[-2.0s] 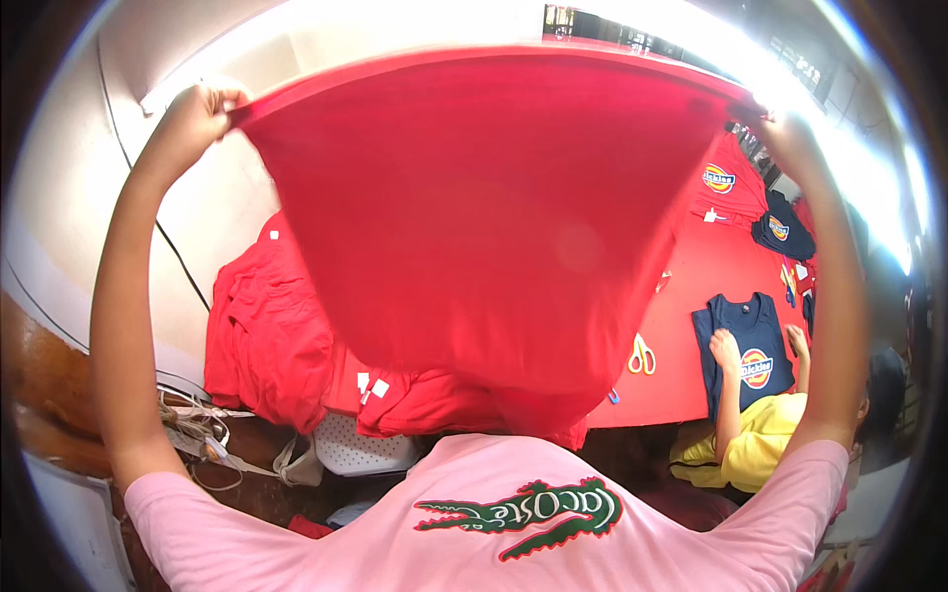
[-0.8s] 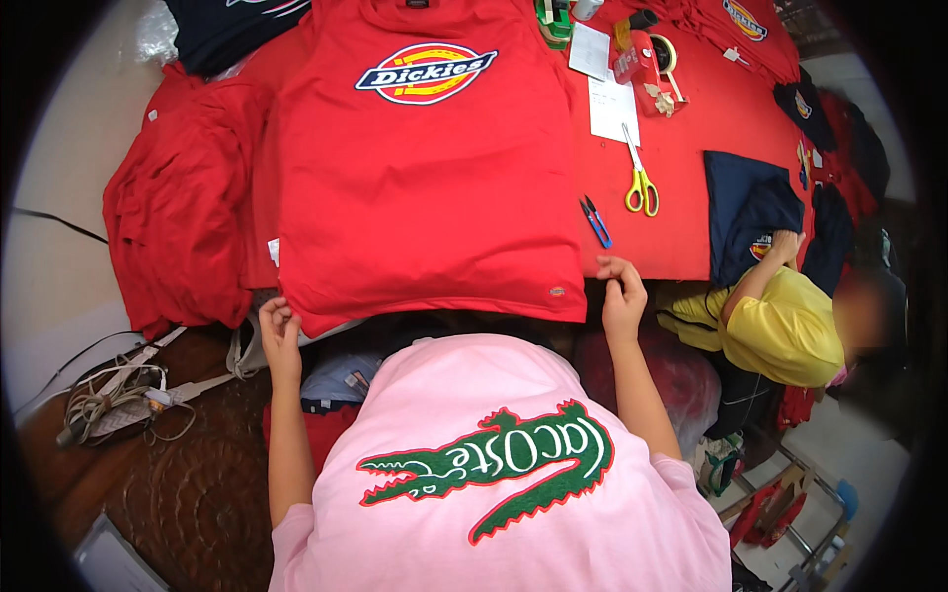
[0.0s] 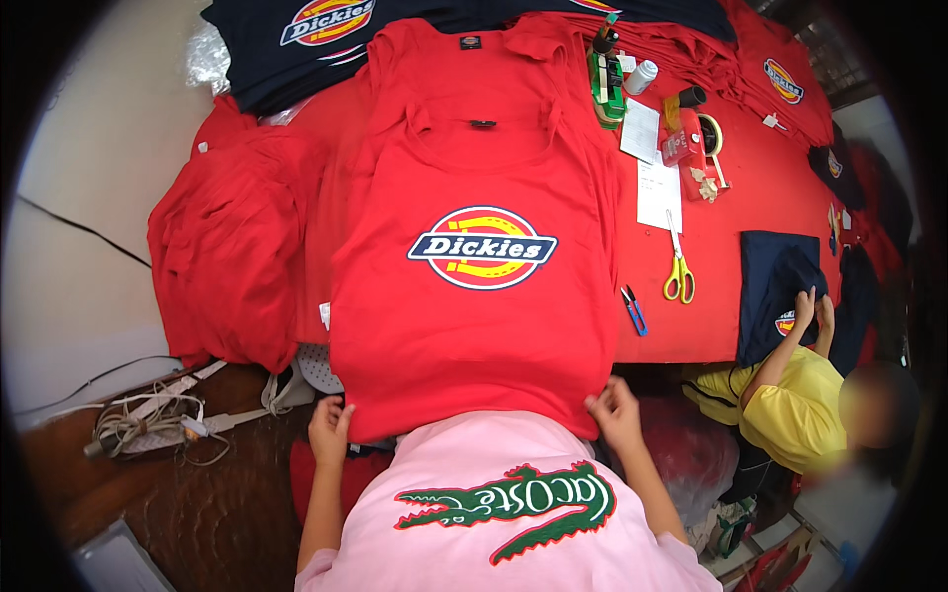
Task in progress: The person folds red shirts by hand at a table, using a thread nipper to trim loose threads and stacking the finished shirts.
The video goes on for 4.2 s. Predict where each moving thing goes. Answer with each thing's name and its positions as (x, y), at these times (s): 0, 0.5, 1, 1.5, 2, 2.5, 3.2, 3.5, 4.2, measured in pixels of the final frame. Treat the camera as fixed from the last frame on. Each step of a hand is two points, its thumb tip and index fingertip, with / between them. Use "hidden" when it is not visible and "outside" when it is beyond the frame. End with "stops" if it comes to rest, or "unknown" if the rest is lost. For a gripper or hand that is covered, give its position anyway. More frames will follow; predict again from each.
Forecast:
red Dickies tank top: (477, 281) (479, 255) (485, 237) (473, 196) (474, 211) (471, 155) (471, 158) (478, 188) (478, 223)
left hand: (351, 408)/(340, 404) (354, 261)/(343, 253) (419, 159)/(439, 174) (357, 104)/(359, 100) (370, 114)/(397, 124) (338, 47)/(369, 53) (334, 62)/(356, 60) (352, 70)/(369, 73) (348, 239)/(356, 236)
right hand: (589, 401)/(598, 386) (611, 268)/(620, 262) (551, 151)/(529, 161) (630, 111)/(618, 113) (585, 114)/(567, 126) (633, 49)/(602, 56) (643, 65)/(608, 65) (605, 82)/(588, 86) (584, 257)/(579, 241)

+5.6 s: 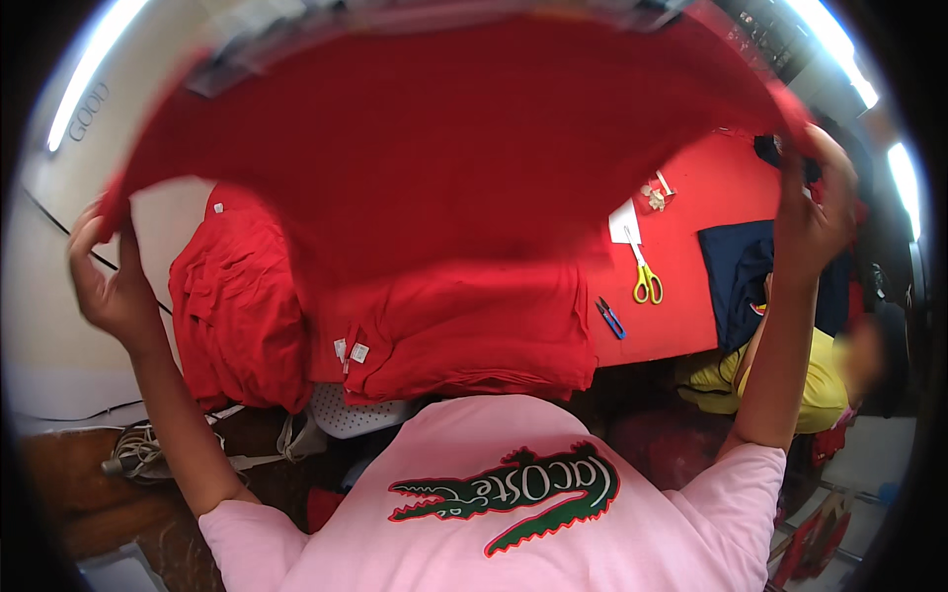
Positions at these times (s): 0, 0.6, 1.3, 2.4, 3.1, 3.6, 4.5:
red Dickies tank top: (459, 141) (463, 222) (469, 305) (469, 295) (467, 296) (469, 297) (477, 298)
blue thread nipper: (610, 318) (610, 318) (610, 318) (610, 318) (610, 318) (610, 318) (630, 303)
left hand: (147, 212)/(116, 201) (198, 193)/(196, 180) (351, 382)/(355, 374) (459, 333)/(440, 283) unknown
right hand: (770, 141)/(788, 127) (708, 123)/(704, 104) (618, 346)/(621, 331) (497, 321)/(481, 306) (487, 323)/(470, 303) (528, 290)/(532, 271) (629, 307)/(624, 304)

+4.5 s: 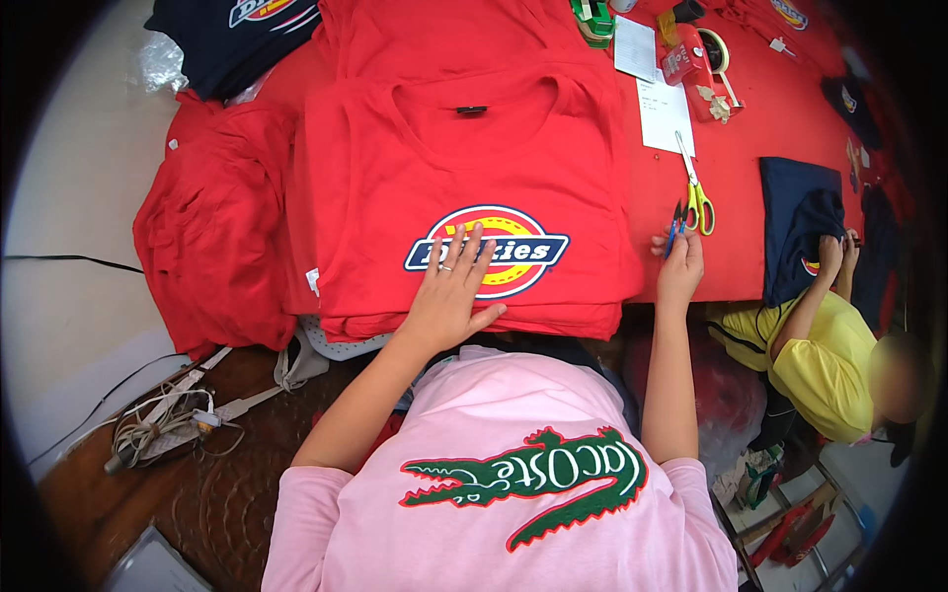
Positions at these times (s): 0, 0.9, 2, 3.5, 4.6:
red Dickies tank top: (481, 207) (476, 193) (473, 177) (480, 169) (460, 193)
blue thread nipper: (675, 229) (560, 225) (668, 101) (633, 98) (663, 230)
left hand: (503, 308)/(493, 242) (400, 248)/(382, 212) (334, 108)/(340, 108) (546, 73)/(534, 66) (499, 280)/(495, 224)
right hand: (674, 233)/(668, 229) (562, 224)/(548, 204) (646, 93)/(641, 100) (612, 94)/(608, 108) (599, 200)/(621, 162)

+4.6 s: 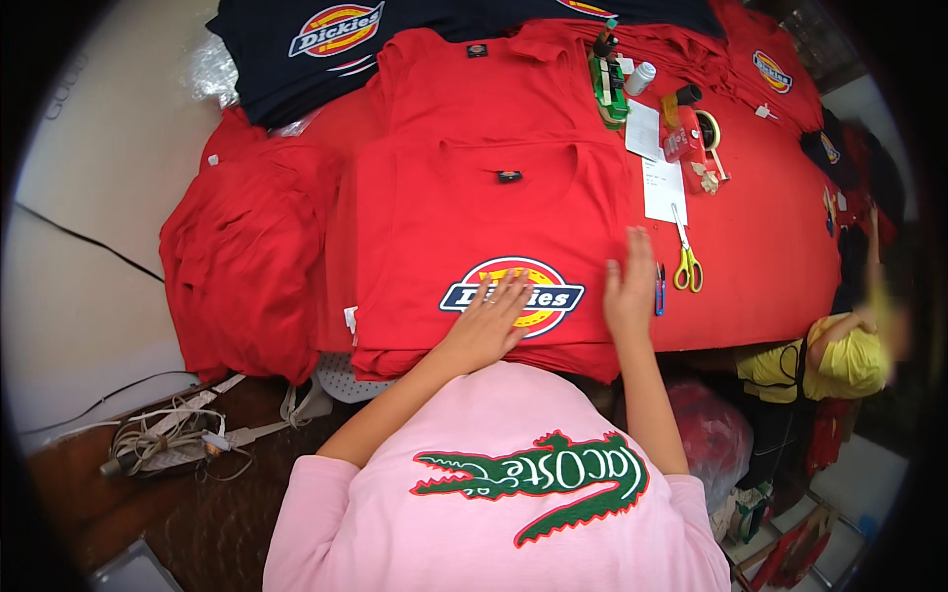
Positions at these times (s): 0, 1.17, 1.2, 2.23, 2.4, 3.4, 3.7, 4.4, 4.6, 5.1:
red Dickies tank top: (496, 252) (500, 252) (497, 253) (693, 15) outside outside stops
red tank top with neck label: (486, 92) (486, 92) (486, 92) (486, 92) (486, 92) (494, 197) (500, 205) (503, 212) (500, 225) (482, 319)
left hand: (521, 331)/(522, 282) (374, 331)/(356, 329) (374, 333)/(357, 333) unknown
right hand: (611, 265)/(632, 232) (620, 318)/(628, 326) (620, 325)/(628, 329) unknown

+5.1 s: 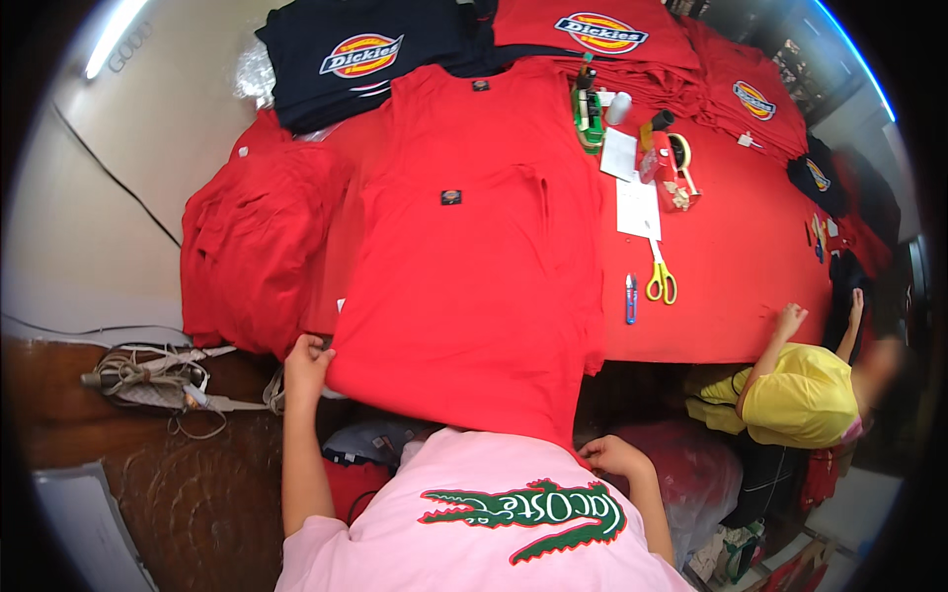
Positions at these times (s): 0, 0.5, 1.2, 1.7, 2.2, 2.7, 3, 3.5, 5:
red tank top with neck label: (459, 318) (470, 273) (465, 273) (468, 248) (453, 259) (456, 293) (459, 294) (473, 275) (459, 252)
left hand: (332, 350)/(323, 341) (480, 321)/(474, 280) (374, 192)/(369, 189) (363, 155)/(357, 150) (347, 236)/(348, 217) (345, 305)/(351, 291) (349, 283)/(352, 270) (526, 257)/(538, 258) (379, 133)/(409, 134)
right hand: (591, 453)/(582, 451) (487, 323)/(476, 289) (543, 176)/(556, 173) (576, 160)/(577, 161) (585, 226)/(575, 214) (595, 306)/(584, 302) (600, 316)/(597, 311) (570, 321)/(582, 319) (554, 315)/(565, 311)

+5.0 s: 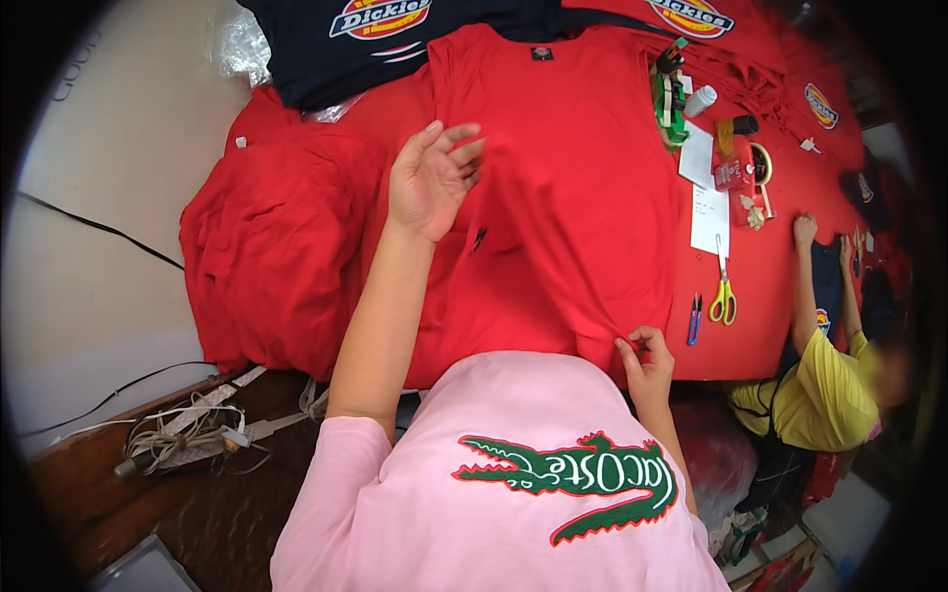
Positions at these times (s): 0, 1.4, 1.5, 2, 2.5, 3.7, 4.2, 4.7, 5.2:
red tank top with neck label: (533, 281) (522, 291) (537, 292) (551, 293) (524, 301) (547, 175) (541, 149) (534, 160) (540, 171)
left hand: (432, 128)/(473, 130) (436, 366)/(435, 361) (449, 370)/(453, 364) (448, 374)/(447, 362) (402, 325)/(401, 330) (458, 198)/(456, 166) (454, 248)/(462, 216) (376, 204)/(386, 220) (368, 203)/(373, 209)
right hand: (622, 342)/(634, 338) (586, 162)/(587, 146) (620, 178)/(621, 160) (669, 307)/(670, 300) (650, 324)/(652, 322) (656, 237)/(661, 209) (686, 262)/(683, 248) (704, 213)/(702, 206) (738, 232)/(730, 221)

